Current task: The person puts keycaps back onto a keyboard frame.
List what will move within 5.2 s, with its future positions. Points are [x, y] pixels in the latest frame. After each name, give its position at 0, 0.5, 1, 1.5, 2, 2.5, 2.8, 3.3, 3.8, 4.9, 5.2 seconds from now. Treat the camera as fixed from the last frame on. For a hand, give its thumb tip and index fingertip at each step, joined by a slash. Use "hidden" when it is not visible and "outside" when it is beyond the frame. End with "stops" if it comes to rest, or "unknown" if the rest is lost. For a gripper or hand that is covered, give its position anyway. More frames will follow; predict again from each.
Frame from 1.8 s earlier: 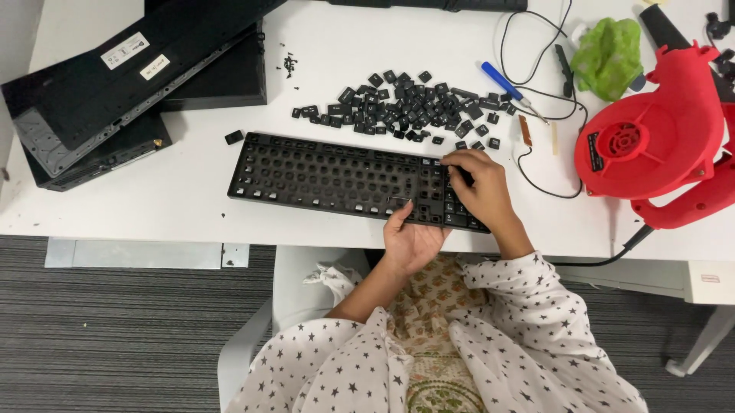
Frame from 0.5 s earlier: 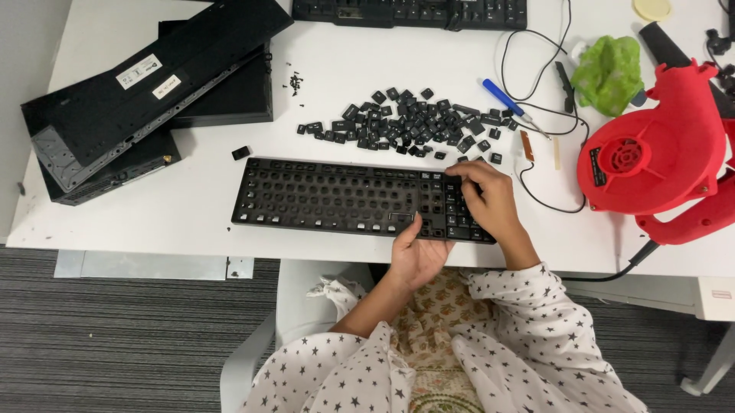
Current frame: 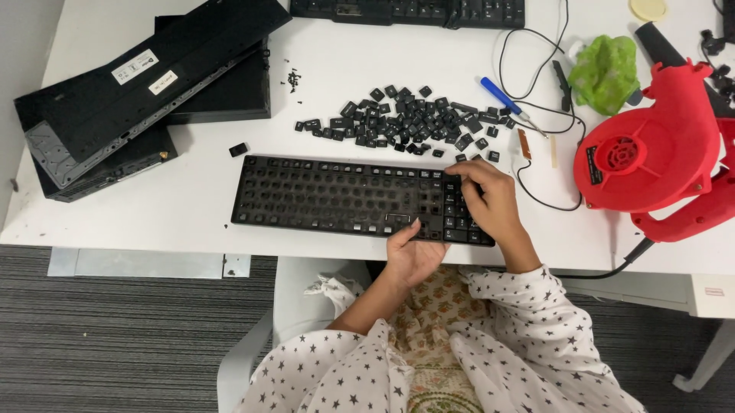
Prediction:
small black keycap: hidden hidden hidden [442, 171] [495, 172] [493, 172] [486, 170] [491, 167] [496, 163] stops
left hand: [418, 218]/[439, 204] [418, 226]/[439, 201] [412, 223]/[438, 199] [413, 212]/[440, 197] [413, 212]/[440, 199] [413, 212]/[439, 199] [415, 211]/[441, 199] [416, 210]/[440, 194] [440, 227]/[447, 222] [429, 150]/[413, 163] [427, 152]/[415, 147]
right hand: [469, 182]/[450, 169] [434, 194]/[435, 174] [434, 192]/[435, 176] [443, 176]/[443, 168] [502, 165]/[499, 159] [494, 172]/[494, 162] [492, 177]/[488, 169] [458, 191]/[470, 156] [452, 241]/[450, 157] [443, 239]/[443, 156] [445, 232]/[443, 160]

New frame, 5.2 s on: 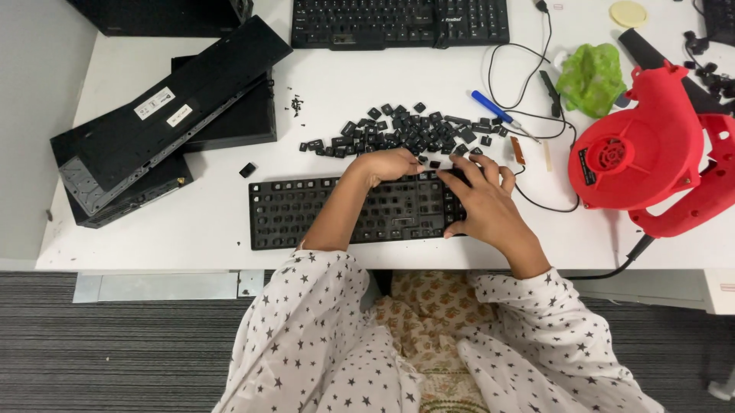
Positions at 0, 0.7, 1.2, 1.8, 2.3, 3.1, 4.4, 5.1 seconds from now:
black cable with small circuit board: [517, 150] [517, 150] [517, 150] [517, 150] [517, 150] [517, 150] [517, 150] [527, 133]
left hand: [427, 169]/[416, 166] [421, 173]/[421, 171] [416, 177]/[423, 176] [424, 174]/[421, 177] [420, 174]/[421, 179] [425, 176]/[418, 173] [428, 181]/[430, 182] [429, 183]/[431, 183]
right hand: [446, 243]/[439, 174] [416, 184]/[426, 175] [416, 184]/[427, 177] [420, 187]/[428, 176] [415, 182]/[425, 175] [474, 158]/[481, 159] [495, 170]/[500, 162] [527, 157]/[532, 145]

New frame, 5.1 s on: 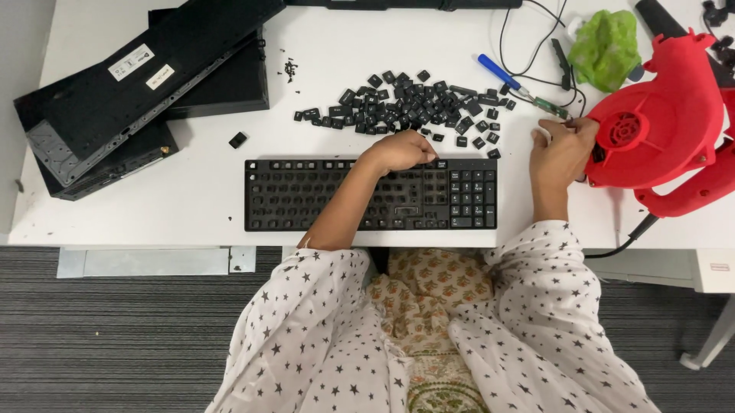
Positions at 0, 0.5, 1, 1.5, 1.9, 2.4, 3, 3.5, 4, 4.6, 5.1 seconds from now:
black cable with small circuit board: [548, 107] [529, 112] [538, 107] stops
left hand: [434, 158]/[435, 158] [434, 157]/[435, 158] [433, 156]/[435, 157] [434, 154]/[433, 154] [443, 151]/[432, 149] [444, 156]/[428, 157] [433, 149]/[429, 146] [429, 149]/[430, 151] [432, 146]/[433, 153] [436, 140]/[435, 150] [446, 132]/[436, 147]
right hand: [539, 133]/[546, 120] [528, 157]/[526, 149] [539, 147]/[533, 129] [441, 226]/[457, 144] [440, 227]/[457, 143] [440, 229]/[457, 147] [427, 164]/[441, 147] [425, 164]/[437, 155] stops

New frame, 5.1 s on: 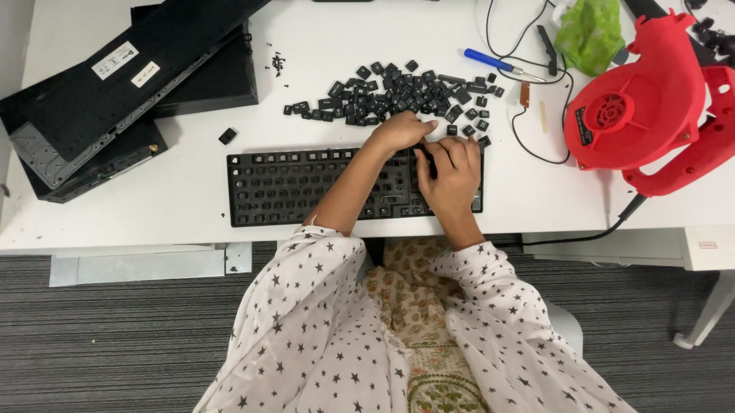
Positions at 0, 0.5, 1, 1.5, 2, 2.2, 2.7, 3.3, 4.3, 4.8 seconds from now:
left hand: [438, 123]/[428, 139] [438, 114]/[423, 147] [438, 108]/[421, 145] [440, 114]/[421, 146] [441, 120]/[419, 148] [440, 125]/[413, 150] [441, 118]/[414, 145] [441, 205]/[440, 210] [436, 206]/[454, 207] [426, 200]/[458, 201]
right hand: [420, 150]/[428, 145] [418, 149]/[428, 139] [439, 140]/[437, 140] [429, 171]/[436, 155] [508, 121]/[514, 119] [502, 123]/[509, 121] [503, 152]/[486, 159] [488, 161]/[475, 162] [491, 164]/[479, 166] [492, 163]/[480, 165]

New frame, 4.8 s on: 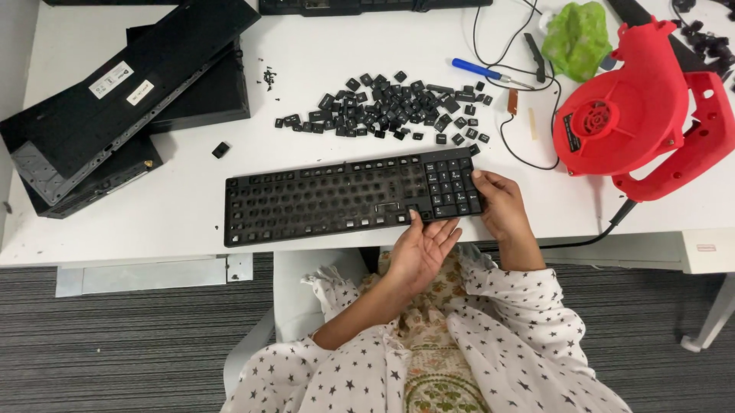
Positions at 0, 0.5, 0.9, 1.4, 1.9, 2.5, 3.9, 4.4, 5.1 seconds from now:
left hand: [411, 211]/[444, 211] [413, 212]/[445, 213] [414, 211]/[445, 215] [415, 211]/[446, 219] [411, 209]/[441, 214] [412, 210]/[444, 213] [416, 211]/[417, 230] [413, 212]/[424, 221] [415, 210]/[425, 225]
right hand: [477, 171]/[466, 173] [481, 169]/[468, 172] [481, 171]/[464, 178] [481, 175]/[465, 182] [482, 176]/[465, 183] [479, 178]/[463, 185] [470, 183]/[469, 174] [441, 217]/[442, 200] [449, 217]/[444, 205]

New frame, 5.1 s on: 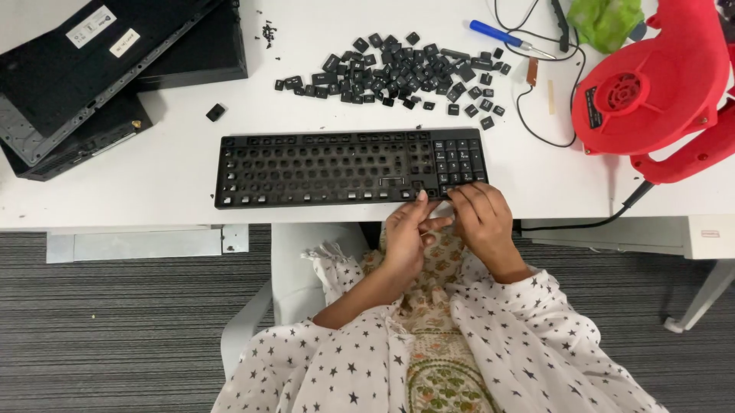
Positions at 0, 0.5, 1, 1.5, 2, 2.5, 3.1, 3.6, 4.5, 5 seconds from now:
black keyboard frame with number pad: [351, 169] [342, 167] [341, 158] [349, 175] [349, 177] [346, 173] [349, 165] stops
left hand: [421, 194]/[431, 209] [439, 187]/[435, 162] [432, 168]/[433, 155] [429, 185]/[427, 182] [423, 187]/[425, 186] [424, 195]/[426, 192] [439, 214]/[434, 206] [442, 204]/[404, 133] stops
right hand: [457, 202]/[454, 189] [476, 182]/[474, 173] [479, 167]/[479, 156] [466, 186]/[468, 182] [460, 184]/[457, 181] [461, 184]/[455, 178] [457, 196]/[452, 179] [457, 184]/[454, 173] [462, 181]/[452, 174] [440, 192]/[451, 175]

